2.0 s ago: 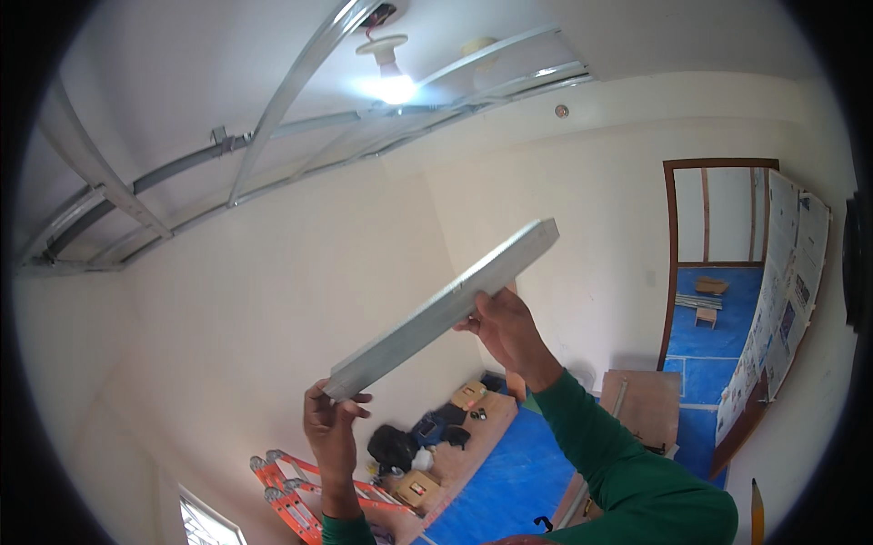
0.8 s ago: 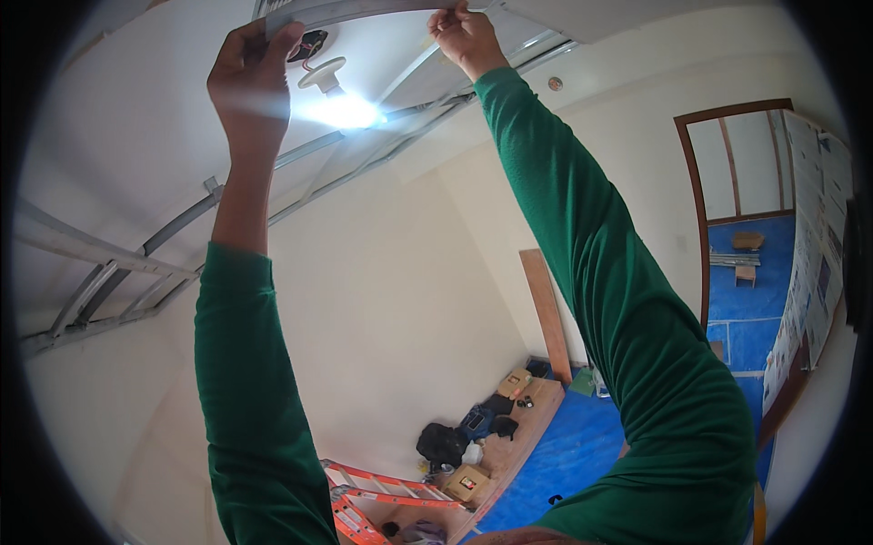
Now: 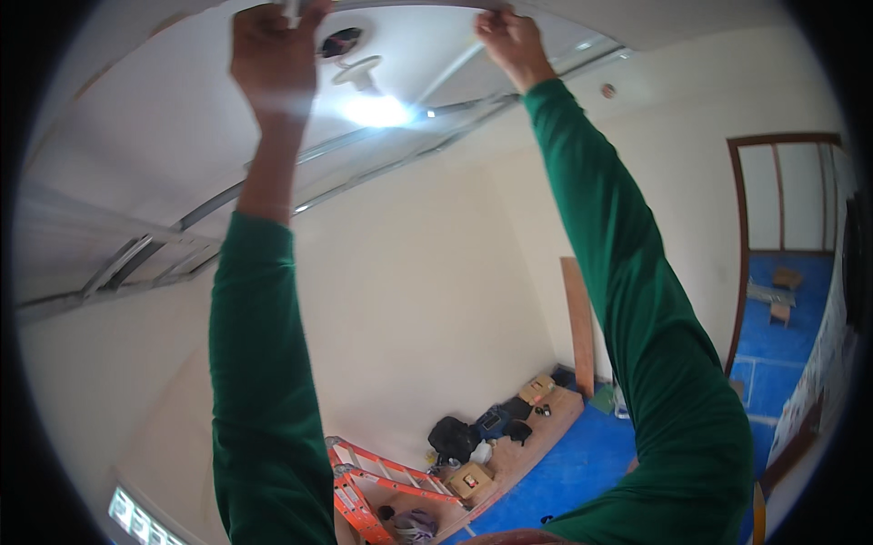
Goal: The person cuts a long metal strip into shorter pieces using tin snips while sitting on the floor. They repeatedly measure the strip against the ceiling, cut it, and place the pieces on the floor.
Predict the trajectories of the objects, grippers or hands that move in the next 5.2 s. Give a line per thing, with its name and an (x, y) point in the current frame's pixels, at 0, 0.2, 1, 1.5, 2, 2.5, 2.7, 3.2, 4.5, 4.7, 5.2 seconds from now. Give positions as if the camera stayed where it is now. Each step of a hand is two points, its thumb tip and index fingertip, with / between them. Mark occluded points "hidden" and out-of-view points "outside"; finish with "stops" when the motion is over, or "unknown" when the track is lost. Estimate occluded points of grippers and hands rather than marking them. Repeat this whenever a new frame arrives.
short silver metal channel: (409, 1) (403, 0) (469, 36) (467, 323) (465, 404) (487, 512) outside outside (443, 519) (431, 500) (415, 479)
yellow and black tin snips: hidden hidden hidden hidden hidden (626, 513) (626, 513) (626, 513) (526, 532) (526, 511) (531, 496)
left hand: (327, 5)/(275, 19) (320, 11)/(262, 14) (327, 31)/(273, 52) (429, 298)/(436, 287) (441, 376)/(455, 370) (481, 474)/(481, 480) (470, 520)/(470, 525) outside (492, 502)/(484, 497) (482, 483)/(469, 473) (470, 471)/(453, 447)
right hand: (497, 10)/(501, 8) (503, 10)/(499, 6) (509, 33)/(501, 31) (534, 369)/(525, 371) (575, 466)/(577, 465) (492, 544)/(502, 541) outside (610, 533)/(635, 525) outside/(530, 541) (533, 539)/(529, 510) (537, 524)/(531, 492)

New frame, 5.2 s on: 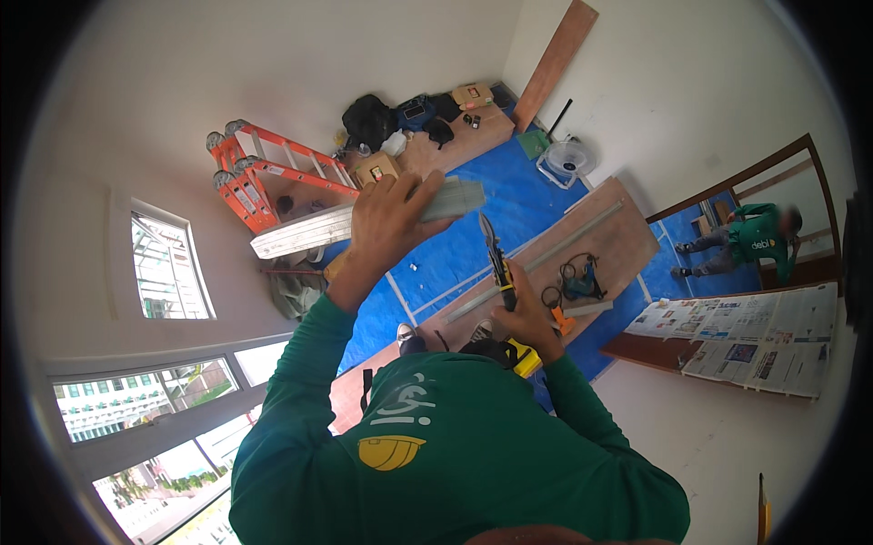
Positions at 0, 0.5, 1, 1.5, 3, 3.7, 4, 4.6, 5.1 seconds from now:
short silver metal channel: (366, 218) (376, 236) (390, 236) (386, 229) (355, 223) (388, 187) (396, 207) (388, 186) (403, 223)
yellow and black tin snips: (499, 263) (505, 258) (505, 255) (507, 250) (522, 296) (500, 335) (487, 341) (559, 265) (559, 224)
left hand: (450, 216)/(439, 174) (470, 215)/(446, 183) (490, 218)/(462, 192) (492, 213)/(461, 181) (454, 281)/(422, 260) (430, 275)/(469, 251) (419, 281)/(455, 273) (461, 216)/(489, 182) (476, 220)/(505, 193)
right hand: (500, 307)/(503, 260) (501, 307)/(507, 255) (499, 306)/(510, 253) (498, 299)/(508, 256) (528, 350)/(526, 311) (512, 383)/(505, 365) (502, 382)/(495, 357) (516, 284)/(526, 273) (507, 237)/(523, 229)

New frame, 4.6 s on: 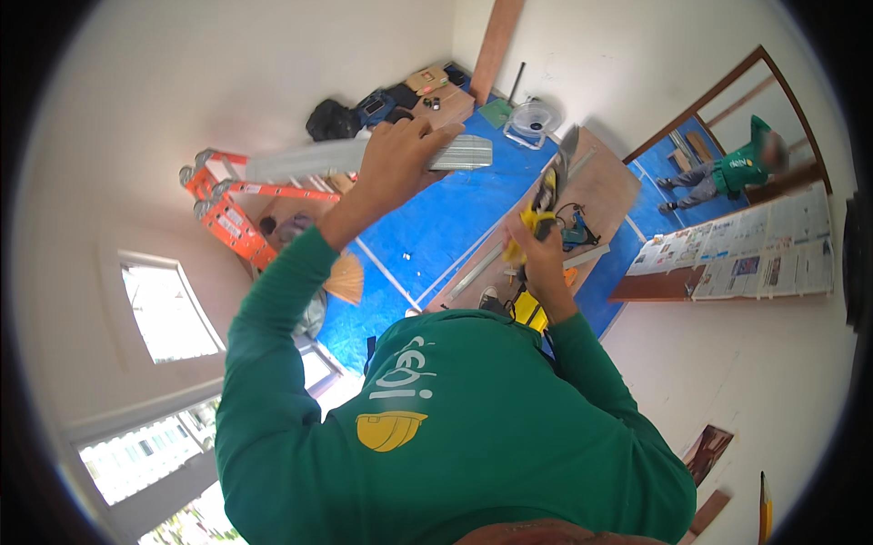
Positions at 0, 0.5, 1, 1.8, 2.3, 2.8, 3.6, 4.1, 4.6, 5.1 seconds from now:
short silver metal channel: (366, 155) (387, 187) (456, 208) (587, 144) hidden hidden hidden hidden hidden hidden
yellow and black tin snips: (546, 198) (535, 158) (526, 194) (719, 108) (771, 214) (704, 322) (705, 268) (695, 313) (691, 346) (689, 328)
left hand: (441, 169)/(460, 130) (457, 169)/(477, 134) (450, 241)/(473, 189) (546, 161)/(550, 132) unknown
right hand: (509, 222)/(516, 212) (490, 178)/(503, 169) (494, 218)/(515, 216) (692, 146)/(679, 115) (748, 213)/(754, 190) (684, 324)/(698, 314) (680, 273)/(693, 260) (684, 305)/(689, 297) (672, 340)/(683, 328) (663, 329)/(686, 310)

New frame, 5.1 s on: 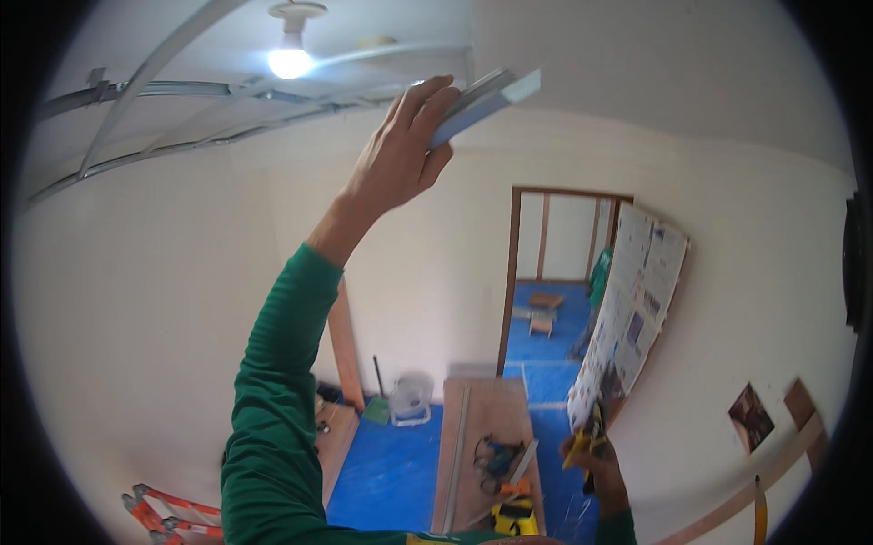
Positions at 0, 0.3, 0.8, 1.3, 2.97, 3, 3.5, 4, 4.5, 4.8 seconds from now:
short silver metal channel: (475, 106) (449, 256) (383, 398) (338, 408) (345, 420) (349, 420) (329, 436) (338, 451) (347, 477) (339, 466)
yellow and black tin snips: (589, 436) (528, 407) (447, 469) (375, 498) (377, 501) (379, 502) (392, 487) (434, 484) (430, 468) (458, 475)
left hand: (448, 134)/(459, 84) (445, 288)/(427, 241) (401, 402)/(370, 388) (370, 419)/(324, 414) (372, 419)/(340, 417) (374, 421)/(342, 419) (350, 451)/(337, 438) (339, 474)/(343, 447) (368, 468)/(349, 428) (350, 486)/(356, 447)
right hand: (571, 457)/(578, 431) (510, 447)/(509, 414) (455, 505)/(433, 475) (405, 542)/(370, 513) outside/(381, 532) outside/(384, 538) (436, 519)/(415, 522) (450, 517)/(443, 509) (441, 503)/(435, 477) (489, 500)/(459, 481)

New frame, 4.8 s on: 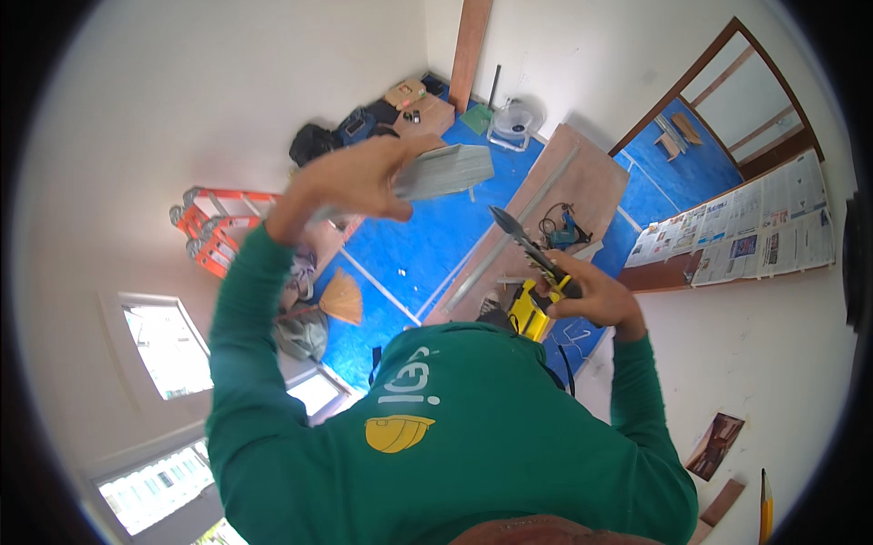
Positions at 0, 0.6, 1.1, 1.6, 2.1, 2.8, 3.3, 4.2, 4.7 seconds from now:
short silver metal channel: (404, 183) (384, 155) (392, 150) (383, 147) (394, 125) (422, 111) (431, 152) (435, 153) (439, 156)
yellow and black tin snips: (537, 256) (533, 271) (529, 269) (521, 263) (517, 279) (545, 205) (537, 212) stops
left hand: (405, 216)/(439, 162) (397, 201)/(469, 182) (404, 193)/(477, 184) (393, 185)/(466, 176) (420, 150)/(481, 122) (459, 126)/(475, 59) (448, 175)/(485, 110) (448, 178)/(486, 113) (451, 178)/(491, 119)
right hand: (548, 313)/(533, 263) (560, 323)/(542, 294) (550, 316)/(535, 294) (542, 309)/(531, 290) (524, 312)/(524, 290) (525, 250)/(532, 212) (519, 256)/(523, 209) (517, 253)/(524, 207) (523, 255)/(528, 224)

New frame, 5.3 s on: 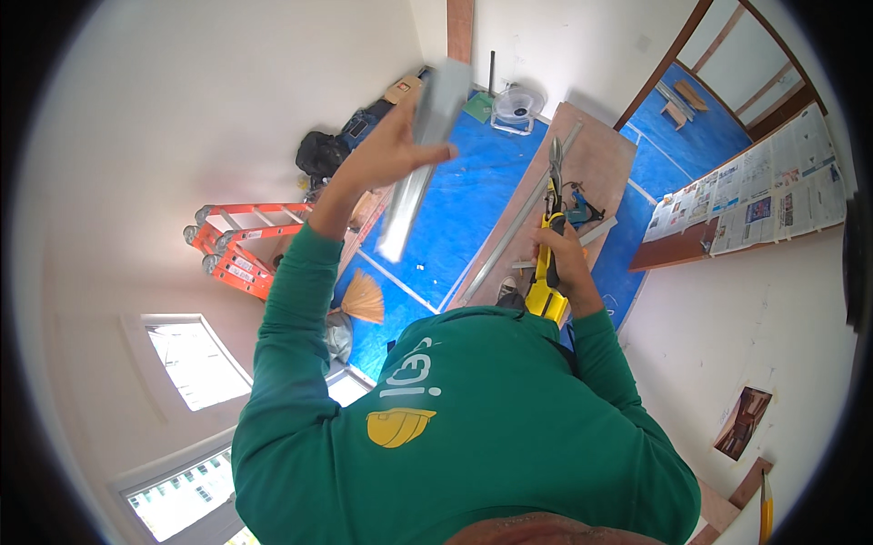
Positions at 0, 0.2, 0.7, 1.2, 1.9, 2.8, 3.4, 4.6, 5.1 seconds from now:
short silver metal channel: (423, 157) (400, 144) (395, 170) (439, 117) hidden hidden hidden hidden hidden
yellow and black tin snips: (554, 207) (550, 213) (520, 213) (572, 181) (684, 171) (684, 270) (680, 234) (676, 254) (676, 274)
left hand: (451, 153)/(440, 86) (352, 93)/(365, 61) (279, 115)/(308, 75) (401, 67)/(418, 64) unknown
right hand: (534, 229)/(538, 226) (530, 233)/(535, 231) (511, 247)/(495, 227) (526, 207)/(535, 182) (648, 174)/(665, 157) (665, 268)/(680, 257) (658, 236)/(676, 222) (650, 258)/(666, 241) (658, 275)/(670, 262)

